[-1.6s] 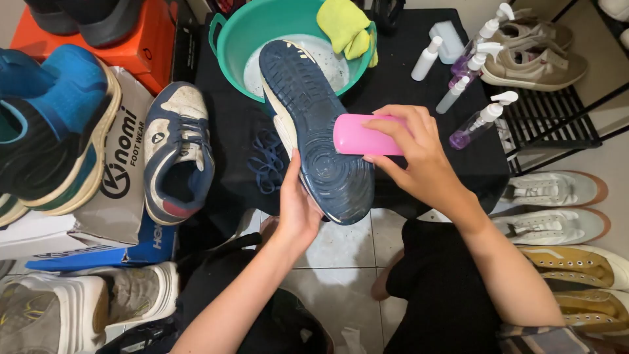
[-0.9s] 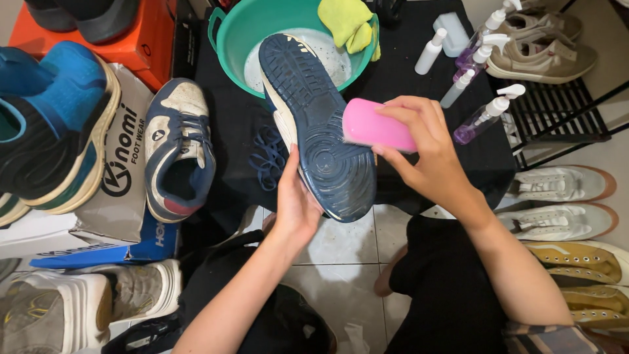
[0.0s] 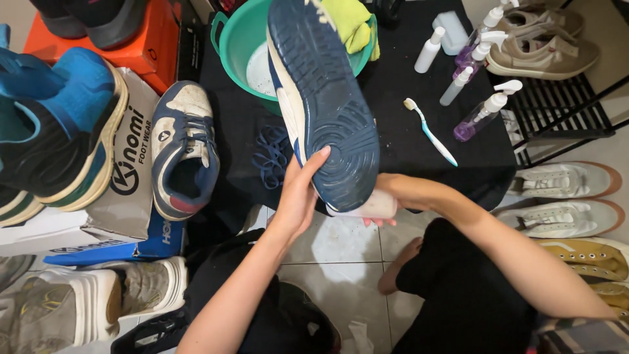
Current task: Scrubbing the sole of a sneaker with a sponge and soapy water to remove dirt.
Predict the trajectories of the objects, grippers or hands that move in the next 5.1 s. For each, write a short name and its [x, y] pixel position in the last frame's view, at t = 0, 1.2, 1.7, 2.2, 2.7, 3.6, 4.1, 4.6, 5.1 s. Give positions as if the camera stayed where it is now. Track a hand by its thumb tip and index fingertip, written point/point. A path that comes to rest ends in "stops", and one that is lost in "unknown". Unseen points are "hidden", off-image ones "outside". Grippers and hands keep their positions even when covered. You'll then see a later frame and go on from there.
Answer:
navy and white sneaker: [322, 103] [315, 95] [320, 98] [324, 98] [325, 98] [331, 101] [320, 99] [307, 98] [312, 109]
pink scrub brush: [366, 205] [356, 208] [356, 209] [354, 211] [355, 213] [354, 217] [357, 223] [393, 175] [380, 127]
left hand: [329, 148]/[323, 133] [326, 153]/[316, 124] [318, 153]/[318, 126] [320, 156]/[320, 127] [322, 158]/[321, 128] [319, 156]/[323, 129] [314, 152]/[318, 127] [313, 145]/[311, 123] [315, 142]/[318, 125]
right hand: [361, 184]/[351, 202] [358, 181]/[350, 197] [358, 182]/[349, 197] [358, 189]/[350, 205] [359, 192]/[352, 207] [358, 198]/[349, 207] [357, 205]/[343, 207] [421, 154]/[386, 149] [373, 147]/[366, 123]

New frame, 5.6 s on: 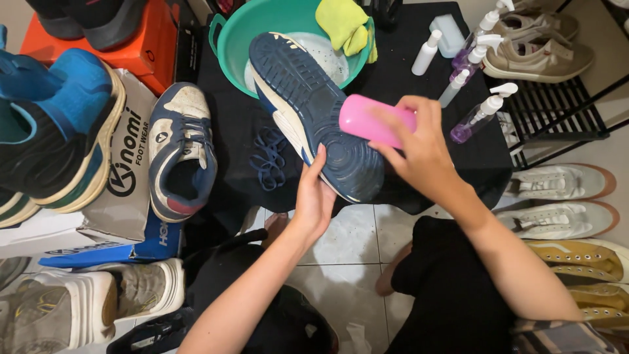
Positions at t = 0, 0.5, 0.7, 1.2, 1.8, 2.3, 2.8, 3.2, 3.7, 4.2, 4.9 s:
navy and white sneaker: [316, 116] [307, 123] [307, 125] [325, 123] [329, 135] [319, 189] [337, 183] [337, 190] [351, 200] [363, 213] [365, 216]
pink scrub brush: [378, 121] [380, 117] [382, 118] [386, 123] [400, 132] [405, 131] [403, 143] [411, 145] stops
spray bottle with purple liquid: [479, 117] [479, 117] [479, 117] [479, 117] [479, 117] [479, 117] [479, 117] [479, 117] [470, 122] [401, 169] [392, 168]
left hand: [322, 147]/[323, 133] [278, 135]/[315, 130] [274, 131]/[310, 130] [318, 142]/[305, 131] [326, 167]/[332, 154] [307, 199]/[320, 199] [328, 205]/[346, 201] [321, 210]/[341, 198] [334, 209]/[354, 210] [342, 218]/[362, 212] [344, 218]/[363, 212]
right hand: [372, 137]/[375, 110] [397, 115]/[375, 113] [398, 107]/[376, 113] [398, 116]/[386, 112] [420, 123]/[396, 117] [396, 137]/[412, 124] [407, 142]/[412, 123] [464, 106]/[508, 81] [445, 116]/[457, 114] [389, 174]/[369, 162] [385, 172]/[358, 157]

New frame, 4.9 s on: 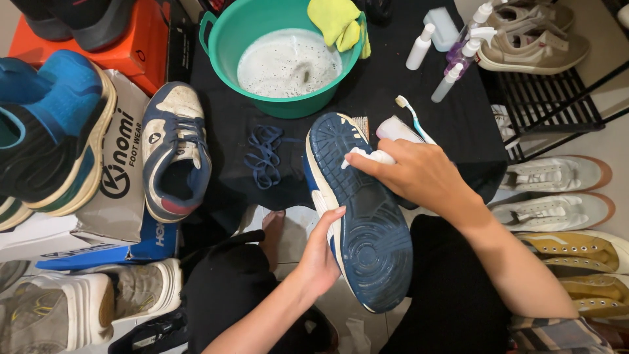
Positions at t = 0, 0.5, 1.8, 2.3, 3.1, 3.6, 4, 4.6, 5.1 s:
navy and white sneaker: [359, 210] [351, 205] [348, 200] [350, 201] [347, 203] [347, 209] [345, 207] [349, 208] [343, 207]
pink scrub brush: [395, 131] [395, 131] [395, 131] [399, 140] [421, 113] [410, 127] [368, 162] [363, 165] [355, 177]
spray bottle with purple liquid: [383, 160] [446, 107] [464, 115] stops
left hand: [338, 212]/[357, 207] [335, 201]/[354, 208] [327, 209]/[347, 201] [328, 201]/[351, 205] [327, 202]/[349, 205] [329, 199]/[352, 208] [329, 203]/[350, 210] [334, 214]/[352, 207] [332, 212]/[342, 205]
right hand: [378, 165]/[350, 151] [440, 90]/[453, 77] [454, 112]/[455, 96] [406, 146]/[410, 125] [393, 133]/[425, 116] [436, 119]/[414, 92] [365, 179]/[360, 151] [362, 181]/[360, 155] [355, 194]/[349, 170]

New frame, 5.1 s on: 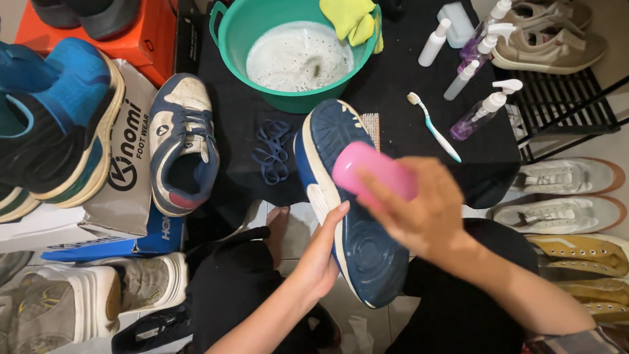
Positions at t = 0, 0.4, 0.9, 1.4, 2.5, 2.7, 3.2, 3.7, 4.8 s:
pink scrub brush: [374, 174] [381, 170] [384, 170] [384, 176] [393, 161] [392, 163] stops
right hand: [366, 191]/[362, 167] [372, 188]/[371, 162] [375, 188]/[376, 161] [375, 194]/[372, 165] [384, 179]/[384, 152] [383, 181]/[383, 154] [379, 191]/[377, 160] [378, 194]/[379, 162] [382, 189]/[381, 158]

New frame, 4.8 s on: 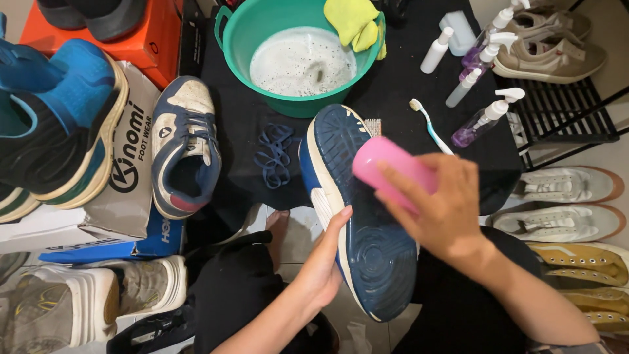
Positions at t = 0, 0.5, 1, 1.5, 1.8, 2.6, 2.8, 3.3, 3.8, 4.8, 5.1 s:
pink scrub brush: [394, 171] [396, 169] [397, 168] [395, 162] [401, 155] [401, 157] [402, 156] [403, 154] [406, 164] [406, 169] [396, 161]
left hand: [345, 212]/[355, 210] [347, 214]/[357, 210] [348, 213]/[359, 210] [351, 217]/[363, 212] [355, 217]/[363, 211] stops
right hand: [384, 192]/[384, 161] [386, 190]/[385, 160] [386, 190]/[387, 158] [381, 186]/[387, 152] [388, 176]/[392, 145] [387, 180]/[392, 147] [391, 177]/[391, 144] [392, 174]/[394, 144] [410, 190]/[410, 147] [416, 191]/[403, 155] [390, 204]/[382, 160]

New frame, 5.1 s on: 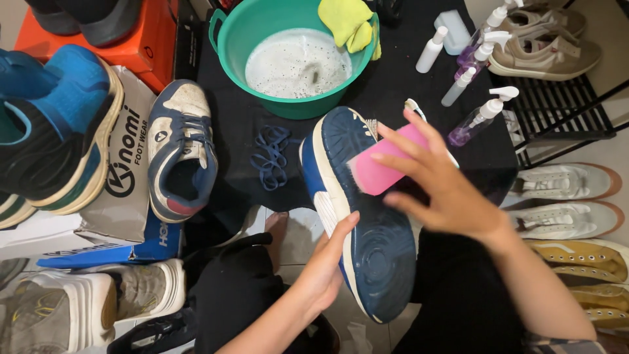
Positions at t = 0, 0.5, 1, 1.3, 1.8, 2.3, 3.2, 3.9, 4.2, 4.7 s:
pink scrub brush: [389, 159] [396, 163] [400, 160] [402, 159] [401, 159] [401, 164] [406, 158] [405, 160] [403, 163] [400, 165]
right hand: [384, 203]/[375, 159] [372, 195]/[390, 146] [371, 195]/[386, 150] [370, 193]/[388, 149] [372, 194]/[389, 150] [381, 202]/[389, 159] [377, 199]/[393, 151] [377, 200]/[390, 152] [376, 203]/[387, 154] [373, 201]/[384, 153]

